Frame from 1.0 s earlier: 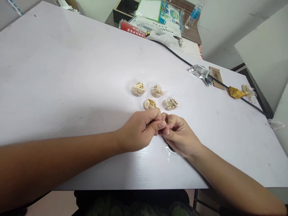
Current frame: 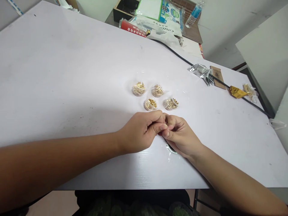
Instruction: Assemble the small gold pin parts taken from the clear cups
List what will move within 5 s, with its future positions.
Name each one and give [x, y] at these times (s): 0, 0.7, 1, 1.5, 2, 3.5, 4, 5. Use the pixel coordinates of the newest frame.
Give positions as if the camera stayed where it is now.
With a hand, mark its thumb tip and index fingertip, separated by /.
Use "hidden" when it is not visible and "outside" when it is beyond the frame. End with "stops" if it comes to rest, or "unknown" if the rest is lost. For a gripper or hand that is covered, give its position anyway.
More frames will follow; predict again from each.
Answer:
left hand: [164, 124]/[154, 131] [161, 112]/[154, 124] [157, 104]/[151, 118] [157, 104]/[150, 117] [163, 100]/[153, 112] [182, 58]/[180, 62] [174, 65]/[169, 69] [171, 68]/[169, 74]
right hand: [163, 131]/[172, 134] [183, 110]/[174, 119] [186, 114]/[172, 123] [141, 144]/[144, 146] [160, 134]/[160, 139] [163, 126]/[161, 127] stops

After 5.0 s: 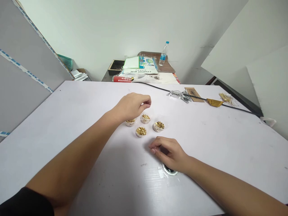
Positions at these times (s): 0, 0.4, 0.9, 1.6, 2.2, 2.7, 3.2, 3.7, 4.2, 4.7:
left hand: [147, 105]/[148, 107] [144, 111]/[146, 114] [146, 113]/[146, 110] [141, 116]/[144, 115] [140, 117]/[144, 117] [141, 118]/[145, 118] [150, 106]/[151, 108] [158, 153]/[154, 159] [156, 156]/[150, 160] [154, 151]/[150, 161]
right hand: [153, 149]/[151, 151] [153, 150]/[150, 151] [153, 149]/[151, 151] [153, 149]/[151, 151] [153, 150]/[151, 151] [153, 150]/[150, 151] [154, 146]/[152, 148] [156, 145]/[154, 144] [156, 146]/[155, 149] [157, 148]/[156, 153]

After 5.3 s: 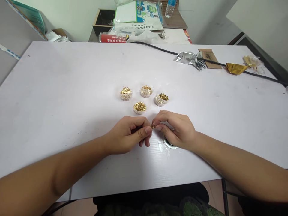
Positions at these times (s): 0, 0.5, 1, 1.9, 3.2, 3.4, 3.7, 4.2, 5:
left hand: [155, 129]/[147, 140] [154, 129]/[148, 142] [154, 130]/[147, 141] [153, 127]/[149, 138] [148, 130]/[145, 138] [147, 130]/[144, 138] [150, 128]/[147, 135] [150, 125]/[148, 134] [150, 125]/[146, 135]
right hand: [158, 124]/[156, 128] [157, 125]/[156, 130] [156, 125]/[155, 131] [157, 127]/[155, 132] [157, 129]/[153, 134] [156, 127]/[154, 135] [155, 127]/[152, 133] [153, 128]/[152, 129] [155, 128]/[153, 131]

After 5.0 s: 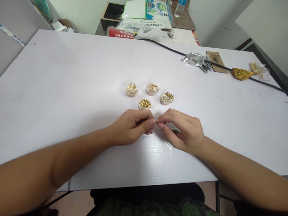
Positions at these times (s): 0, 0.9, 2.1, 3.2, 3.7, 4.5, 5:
small gold pin: [157, 122] [157, 121] [157, 122] [158, 128] stops
left hand: [156, 122]/[151, 131] [154, 119]/[151, 129] [152, 124]/[150, 133] [156, 129]/[150, 140] [156, 129]/[154, 140] [155, 129]/[158, 139] [153, 128]/[149, 135]
right hand: [160, 125]/[159, 128] [160, 122]/[159, 126] [160, 122]/[157, 124] [161, 128]/[164, 133] [161, 128]/[162, 133] stops

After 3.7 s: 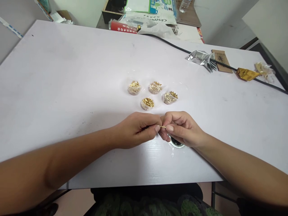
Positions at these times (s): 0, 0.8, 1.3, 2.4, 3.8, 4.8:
left hand: [160, 129]/[158, 140] [159, 129]/[162, 139] [156, 127]/[152, 134] [156, 125]/[151, 134] [143, 94]/[146, 100] [170, 126]/[161, 137]
right hand: [166, 128]/[167, 133] [164, 127]/[166, 132] [163, 127]/[166, 131] [161, 127]/[164, 129] [164, 125]/[166, 127] [170, 119]/[164, 120]

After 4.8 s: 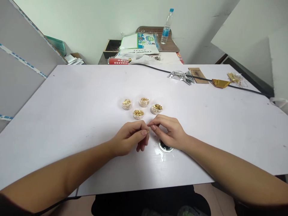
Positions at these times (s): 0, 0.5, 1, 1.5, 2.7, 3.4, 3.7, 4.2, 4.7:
left hand: [149, 131]/[146, 140] [150, 125]/[149, 135] [150, 125]/[150, 134] [151, 125]/[151, 133] [150, 127]/[151, 133] [149, 128]/[149, 134] [149, 126]/[148, 132] [146, 128]/[148, 133] [147, 129]/[147, 134]
right hand: [153, 126]/[149, 127] [154, 127]/[152, 131] [154, 126]/[151, 130] [157, 127]/[150, 130] [153, 128]/[150, 132] [154, 128]/[150, 133] [153, 127]/[149, 128] [155, 126]/[152, 129] [155, 128]/[155, 133]

